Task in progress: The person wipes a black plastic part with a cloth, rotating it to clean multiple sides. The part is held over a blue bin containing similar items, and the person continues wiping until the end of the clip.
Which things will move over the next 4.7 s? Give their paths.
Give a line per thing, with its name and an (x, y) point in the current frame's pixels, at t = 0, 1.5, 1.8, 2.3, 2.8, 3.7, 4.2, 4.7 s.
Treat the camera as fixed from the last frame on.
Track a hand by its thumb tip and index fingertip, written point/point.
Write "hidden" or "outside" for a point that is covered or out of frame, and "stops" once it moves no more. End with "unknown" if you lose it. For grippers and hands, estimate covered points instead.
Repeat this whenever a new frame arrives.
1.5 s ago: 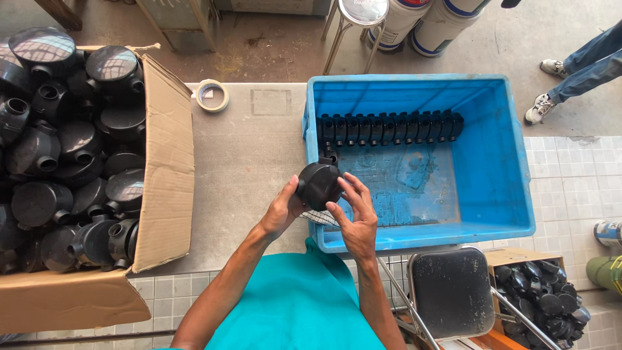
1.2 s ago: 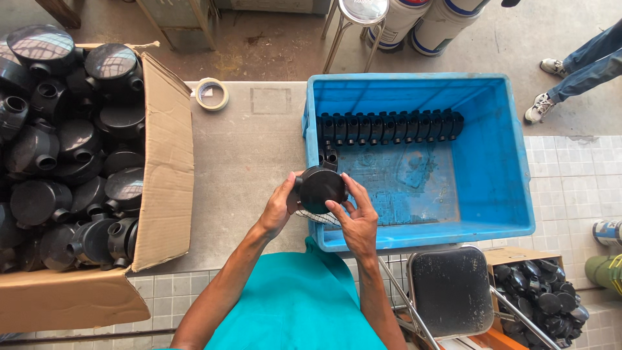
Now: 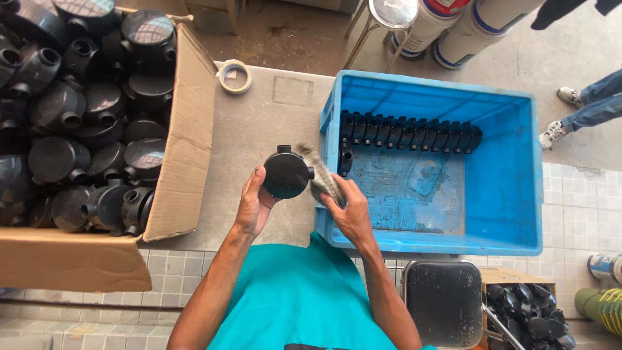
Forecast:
round black plastic junction box: (287, 175) (357, 174) (364, 165) (369, 165) (374, 167) (362, 170) stops
grey checkered cloth: (322, 177) (355, 203) (350, 207) (378, 195) (404, 192) (359, 190) (348, 199) (347, 190)
left hand: (260, 172)/(276, 164) (340, 168)/(348, 168) (349, 159)/(354, 160) (354, 159)/(359, 160) (353, 159)/(359, 161) (341, 161)/(361, 146) stops
right hand: (322, 201)/(329, 180) (364, 185)/(370, 178) (361, 187)/(365, 175) (389, 194)/(389, 190) (418, 195)/(411, 190) (364, 193)/(373, 172) (361, 202)/(368, 182) (340, 208)/(359, 179)

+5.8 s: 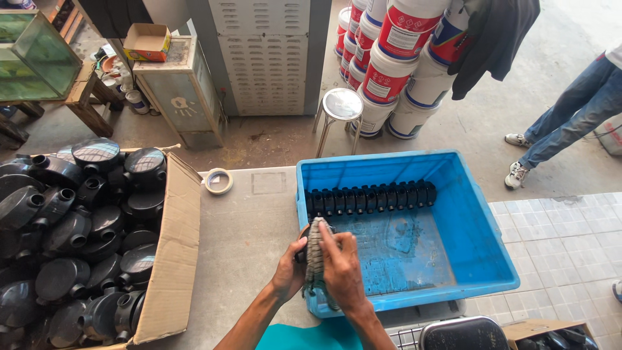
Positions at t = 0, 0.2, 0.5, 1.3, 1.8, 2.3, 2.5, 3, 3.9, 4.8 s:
round black plastic junction box: (311, 243) (314, 236) (315, 237) (306, 232) (311, 231) (312, 227) (312, 228) (310, 228) (305, 226) (303, 228)
grey checkered cloth: (315, 256) (300, 258) (305, 255) (313, 265) (304, 259) (302, 255) (310, 262) (298, 255) (313, 263) (316, 265)
left hand: (306, 243)/(322, 232) (295, 235)/(311, 218) (297, 238)/(314, 223) (291, 229)/(305, 218) (293, 228)/(311, 218) (295, 225)/(308, 212) (296, 227)/(308, 214) (294, 229)/(306, 214) (288, 227)/(301, 213) (282, 227)/(295, 208)
right hand: (324, 251)/(325, 227) (315, 262)/(310, 239) (315, 255)/(312, 233) (327, 260)/(321, 238) (318, 266)/(310, 247) (314, 262)/(304, 244) (323, 259)/(319, 239) (306, 261)/(302, 243) (324, 255)/(325, 236) (332, 251)/(335, 235)

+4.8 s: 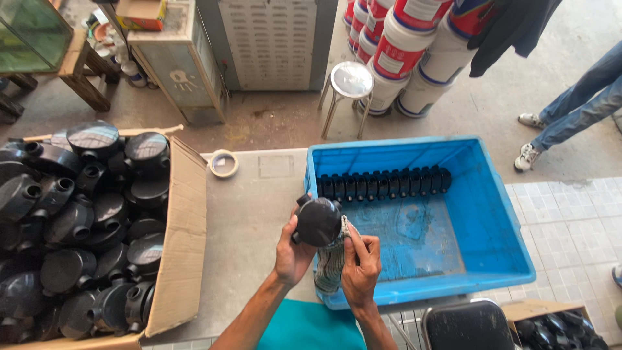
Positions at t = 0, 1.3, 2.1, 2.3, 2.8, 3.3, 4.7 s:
grey checkered cloth: (330, 261) (331, 256) (325, 259) (316, 247) stops
left hand: (296, 221)/(309, 200) (300, 223)/(316, 206) (311, 227)/(325, 210) (304, 221)/(320, 204) (301, 221)/(317, 205) (307, 222)/(320, 205) (287, 219)/(300, 200)
right hand: (348, 247)/(351, 230) (339, 247)/(344, 226) (330, 246)/(325, 226) (322, 259)/(309, 245) (317, 258)/(305, 245) (323, 246)/(314, 232) (313, 260)/(307, 247)

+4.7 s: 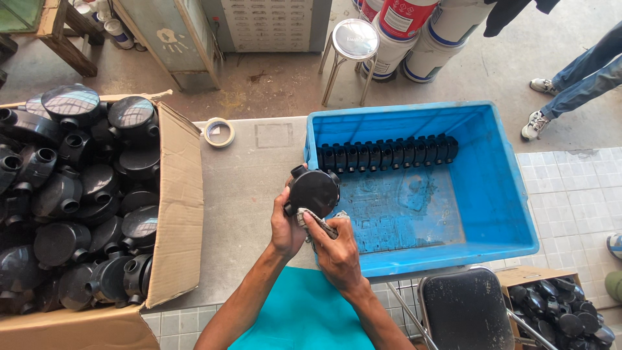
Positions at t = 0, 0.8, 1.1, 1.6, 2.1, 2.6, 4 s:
round black plastic junction box: (314, 193) (320, 199) (313, 200) (316, 196) (318, 195) (325, 201) (310, 201)
grey checkered cloth: (315, 225) (309, 228) (325, 223) (312, 227) (303, 222) (308, 226) (331, 235)
left hand: (286, 193)/(299, 171) (296, 201)/(309, 178) (294, 200)/(308, 175) (292, 198)/(306, 174) (297, 197)/(310, 175) (302, 204)/(316, 180) (287, 194)/(310, 174)
right hand: (313, 235)/(307, 221) (312, 220)/(306, 205) (335, 210)/(339, 191) (318, 222)/(312, 207) (302, 230)/(294, 218) (315, 213)/(312, 197) (343, 211)/(336, 194)

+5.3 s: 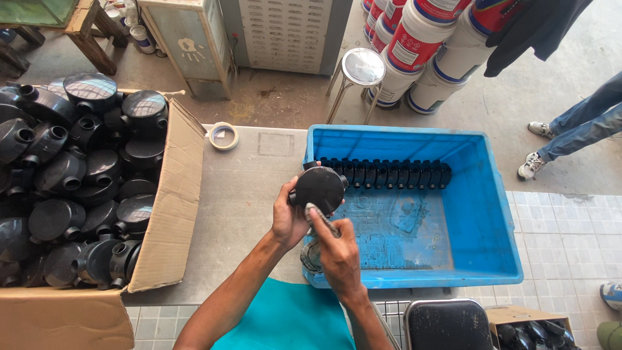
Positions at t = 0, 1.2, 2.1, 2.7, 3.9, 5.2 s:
round black plastic junction box: (319, 191) (322, 194) (321, 205) (322, 204) (311, 196) (319, 211)
grey checkered cloth: (312, 245) (308, 250) (326, 236) (315, 245) (318, 252) (327, 245)
left hand: (298, 182)/(322, 168) (299, 188)/(319, 173) (304, 201)/(323, 181) (300, 203)/(317, 186) (288, 187)/(313, 173) (299, 204)/(322, 185)
right hand: (321, 235)/(315, 216) (317, 232)/(313, 212) (343, 216)/(344, 195) (330, 219)/(324, 199) (335, 231)/(339, 212) (344, 224)/(343, 207)

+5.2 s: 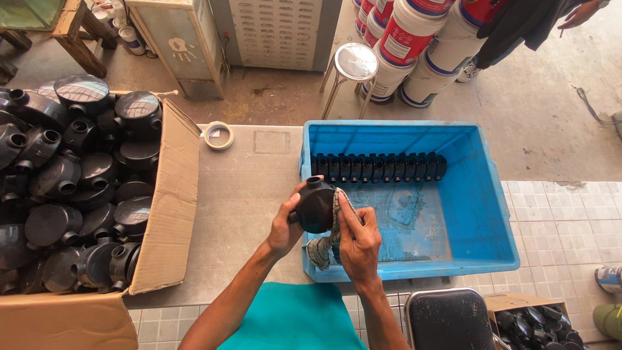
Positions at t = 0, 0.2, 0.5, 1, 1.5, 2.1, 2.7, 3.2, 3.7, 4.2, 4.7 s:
round black plastic junction box: (317, 206) (320, 204) (311, 196) (320, 198) (305, 194) (316, 209) (321, 204) (320, 198) (307, 194) (306, 193) (310, 190)
grey checkered cloth: (326, 240) (315, 238) (305, 240) (309, 239) (312, 241) (324, 232) (307, 246) (305, 228) (312, 241) (307, 239) (295, 220)
left hand: (297, 200)/(319, 181) (301, 201)/(318, 182) (286, 193)/(303, 174) (298, 197)/(313, 178) (284, 187)/(307, 173) (299, 196)/(320, 184) (299, 199)/(316, 186) (298, 195)/(315, 180) (287, 185)/(310, 173) stops
right hand: (342, 219)/(341, 202) (327, 220)/(321, 204) (311, 234)/(300, 221) (314, 223)/(306, 207) (325, 232)/(325, 215) (339, 214)/(334, 197) (316, 220)/(308, 205) (310, 223)/(302, 209) (326, 225)/(325, 206) (324, 224)/(321, 205) (302, 224)/(293, 205)

